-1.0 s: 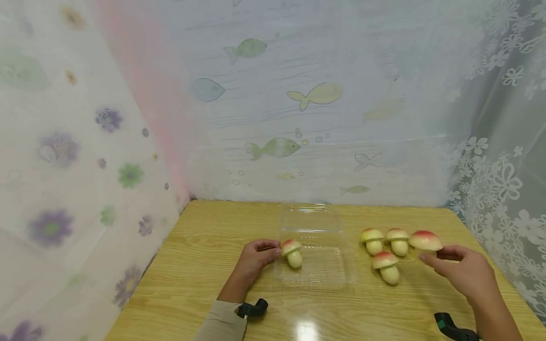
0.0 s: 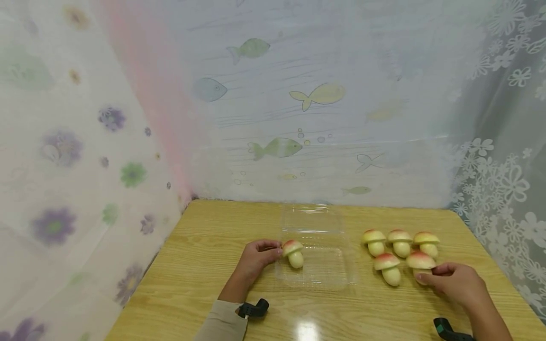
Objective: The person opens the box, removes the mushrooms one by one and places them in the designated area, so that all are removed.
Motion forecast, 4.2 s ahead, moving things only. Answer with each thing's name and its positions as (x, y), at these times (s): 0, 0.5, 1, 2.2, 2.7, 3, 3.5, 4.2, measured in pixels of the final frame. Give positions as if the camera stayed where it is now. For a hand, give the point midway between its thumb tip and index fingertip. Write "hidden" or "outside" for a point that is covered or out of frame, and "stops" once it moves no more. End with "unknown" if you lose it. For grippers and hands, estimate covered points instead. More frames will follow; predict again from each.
right hand: (421, 276) (418, 277) (417, 276) (423, 273) (418, 263) (407, 253) (382, 245) (338, 238)

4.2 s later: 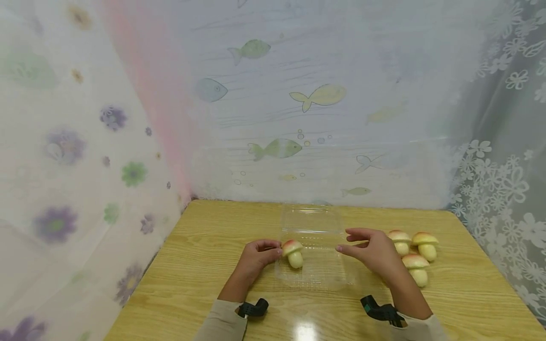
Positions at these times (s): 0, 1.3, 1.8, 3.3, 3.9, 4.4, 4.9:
red-capped toy mushroom: (293, 254) (294, 252) (294, 251) (329, 234) (395, 225) (444, 240) hidden
right hand: (337, 238) (292, 257) (292, 259) (330, 238) (398, 230) (444, 244) unknown

